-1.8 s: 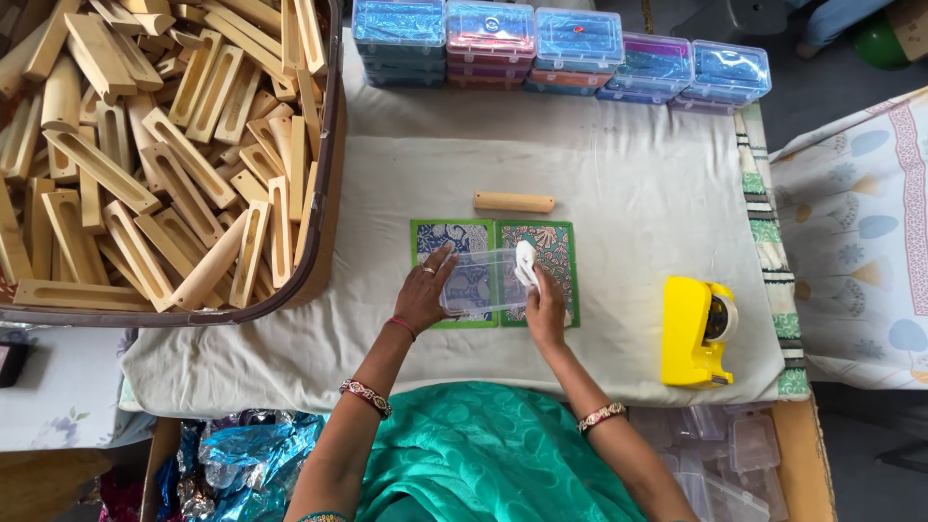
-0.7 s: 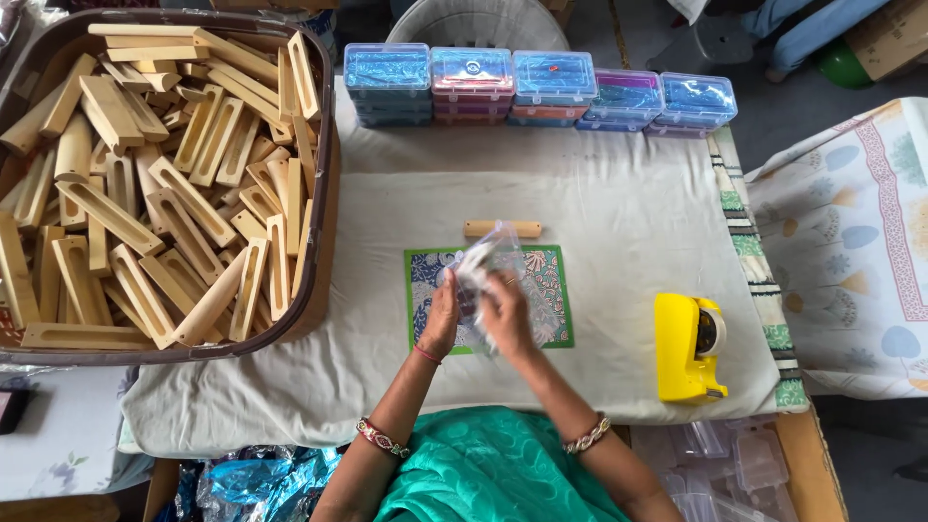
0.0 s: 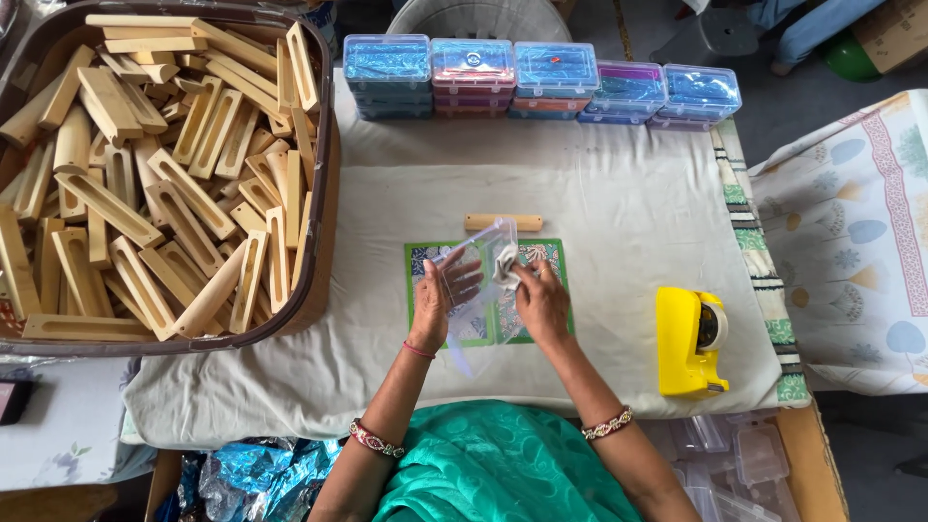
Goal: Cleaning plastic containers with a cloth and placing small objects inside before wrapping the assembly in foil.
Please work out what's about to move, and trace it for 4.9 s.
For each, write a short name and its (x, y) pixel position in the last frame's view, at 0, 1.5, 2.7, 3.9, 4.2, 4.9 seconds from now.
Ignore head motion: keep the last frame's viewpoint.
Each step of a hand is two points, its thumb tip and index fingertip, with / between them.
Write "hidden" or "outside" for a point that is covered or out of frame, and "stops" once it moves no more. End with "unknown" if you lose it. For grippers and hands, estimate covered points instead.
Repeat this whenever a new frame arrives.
clear plastic hinged box: (476, 287) (501, 280) (505, 276) (475, 264) (482, 243) (504, 257)
white wiping cloth: (509, 262) (486, 266) (475, 280) (506, 301) (491, 308) (503, 285)
left hand: (425, 263)/(464, 248) (458, 266)/(483, 273) (452, 263)/(481, 258) (446, 273)/(473, 267) (450, 262)/(477, 250) (478, 269)/(496, 277)
right hand: (523, 284)/(514, 265) (494, 289)/(488, 266) (480, 298)/(475, 264) (500, 305)/(500, 287) (488, 303)/(491, 276) (506, 313)/(505, 296)

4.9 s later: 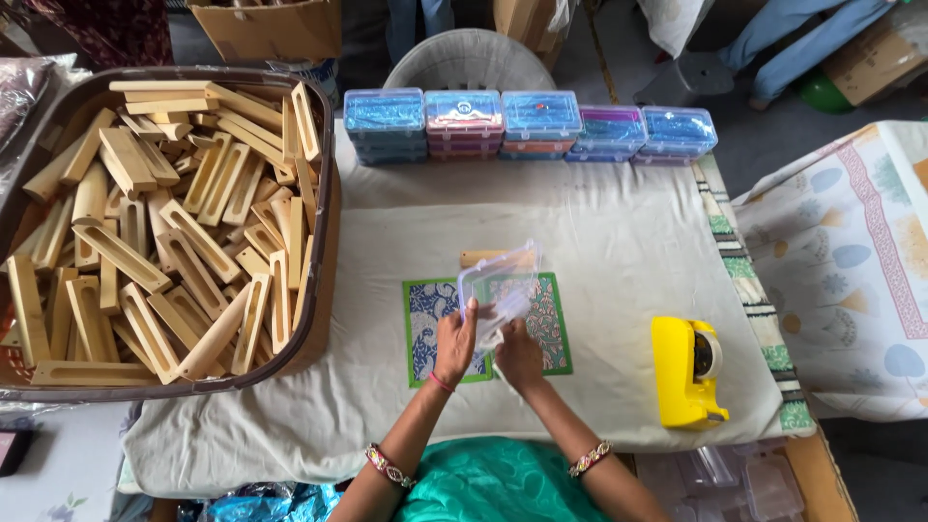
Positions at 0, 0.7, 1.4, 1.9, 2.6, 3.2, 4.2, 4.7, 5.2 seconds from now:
clear plastic hinged box: (497, 287) (471, 298) (455, 324) (428, 315) (437, 229) (511, 218) stops
white wiping cloth: (500, 316) (482, 392) (596, 332) stops
slotted wooden holder pieces: (496, 258) (496, 258) (496, 258) (496, 258) (487, 248) (521, 298) (460, 309) (465, 284) (465, 278)
left hand: (473, 300)/(491, 308) (440, 296)/(458, 295) (398, 300)/(425, 308) (397, 336)/(392, 326) (408, 246)/(402, 234) (488, 223)/(484, 214) (420, 353)/(414, 337) (320, 451)/(327, 442) outside
right hand: (504, 343)/(503, 327) (480, 379)/(464, 359) (517, 346)/(514, 336) (488, 328)/(489, 323) (505, 276)/(497, 252) (536, 335)/(534, 312) (476, 334)/(473, 302) (482, 298)/(482, 269) (469, 287)/(473, 260)

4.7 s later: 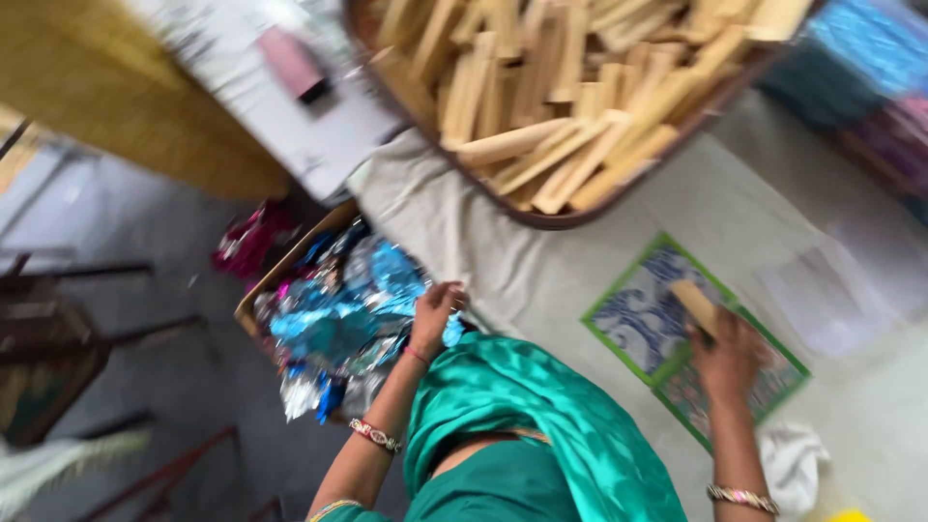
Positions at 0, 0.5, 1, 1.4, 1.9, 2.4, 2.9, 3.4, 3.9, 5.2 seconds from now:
slotted wooden holder pieces: (700, 309) (701, 299) (702, 328) stops
blue foil sheet: (399, 283) (399, 283) (399, 283) (399, 283) (386, 275) (362, 280) (425, 263) (492, 270) (586, 315) (611, 331)
large crumpled blue foil sheet: (322, 322) (322, 322) (327, 320) (318, 317) (291, 316) (302, 317) (314, 337) (324, 332) stops
left hand: (454, 288)/(461, 286) (379, 318)/(372, 316) (327, 336)/(316, 346) (346, 322)/(337, 327) (362, 310)/(356, 312) (295, 338)/(265, 347) (388, 325)/(368, 308) (426, 278)/(428, 283) (523, 267)/(526, 266) (586, 306)/(584, 292)
right hand: (689, 328)/(720, 308) (685, 304)/(717, 288) (629, 283)/(651, 265) (381, 316)/(379, 295) (361, 298)/(372, 299) (385, 260)/(378, 272) (472, 257)/(468, 252) (557, 289)/(554, 278) (636, 354)/(647, 342) (622, 362)/(639, 343)

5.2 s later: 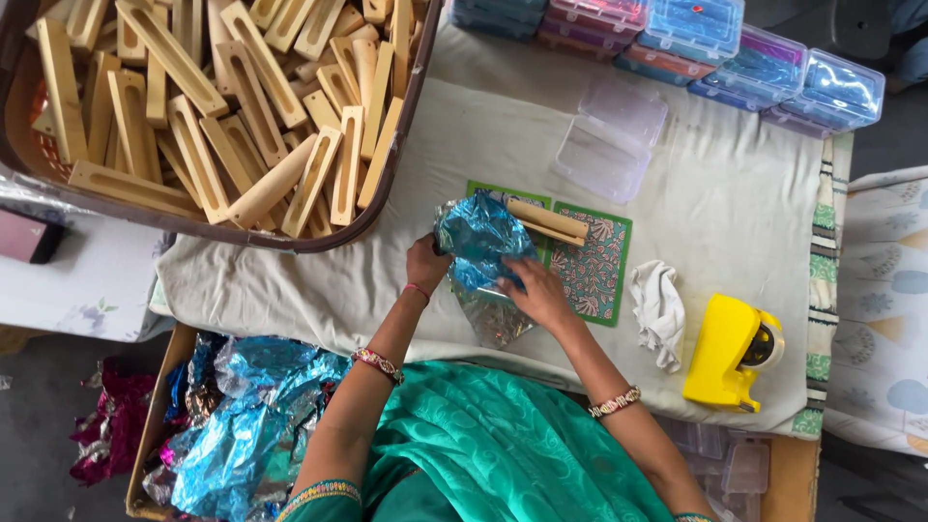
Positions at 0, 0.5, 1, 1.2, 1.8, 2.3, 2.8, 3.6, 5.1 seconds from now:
slotted wooden holder pieces: (547, 223) (547, 223) (547, 223) (547, 223) (556, 223) (607, 257) stops
blue foil sheet: (486, 261) (487, 270) (484, 258) (487, 266) (491, 269) (490, 281) (483, 270) (504, 277) (504, 271)
left hand: (453, 254)/(445, 244) (451, 248)/(447, 227) (499, 270)/(496, 235) (487, 269)/(477, 237) (501, 294)/(489, 255) (497, 292)/(488, 252) (491, 287)/(478, 250) (495, 276)/(487, 238) (514, 268)/(500, 223)
right hand: (502, 281)/(506, 257) (496, 286)/(498, 275) (489, 284)/(488, 246) (492, 289)/(490, 249) (547, 244)/(551, 199) (600, 270)/(615, 252) (490, 249)/(497, 220) (541, 238)/(546, 241) (528, 347)/(541, 309)

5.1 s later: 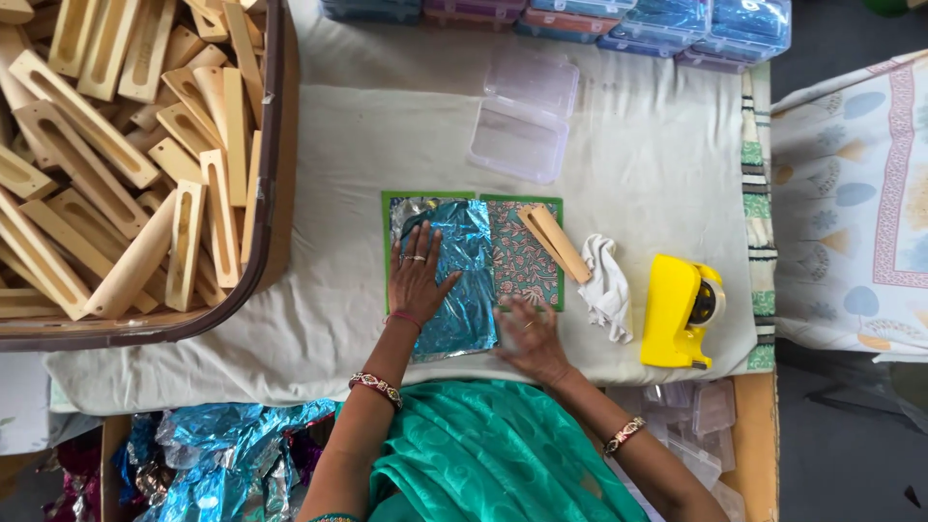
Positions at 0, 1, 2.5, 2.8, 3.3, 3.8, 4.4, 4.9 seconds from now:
slotted wooden holder pieces: (555, 244) (547, 238) (441, 234) (440, 236) (437, 232) (448, 236) stops
left hand: (461, 273)/(437, 228) (462, 273)/(439, 229) (427, 273)/(414, 250) (405, 258)/(394, 233) (429, 240)/(382, 186) (425, 244)/(396, 188) (425, 251)/(412, 203) (427, 247)/(419, 232)
right hand: (490, 350)/(497, 309) (547, 249)/(557, 225) (456, 248)/(446, 221) (455, 248)/(442, 223) (454, 250)/(444, 217) (483, 242)/(490, 197) (486, 251)/(482, 223) (484, 251)/(484, 221)

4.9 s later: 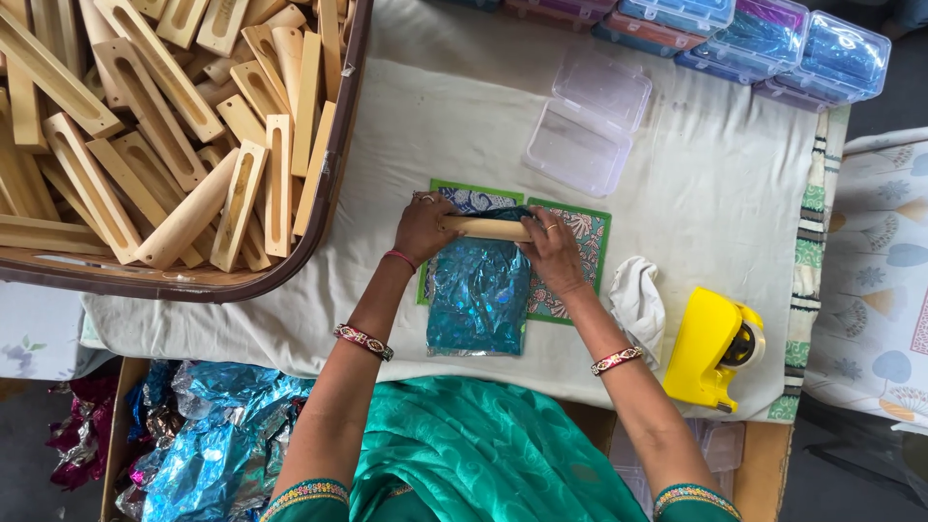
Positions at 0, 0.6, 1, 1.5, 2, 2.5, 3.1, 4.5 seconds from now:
left hand: (462, 234)/(456, 217) (460, 241)/(457, 224) (452, 251)/(459, 247) (452, 252)/(458, 247) (410, 270)/(401, 261) (449, 252)/(456, 228) (450, 250)/(456, 228) (467, 244)/(465, 228)
right hand: (518, 246)/(524, 217) (517, 245)/(526, 227) (518, 263)/(525, 257) (514, 254)/(519, 234) (511, 268)/(521, 238) (509, 268)/(521, 240) (544, 260)/(528, 241) (518, 253)/(518, 232)

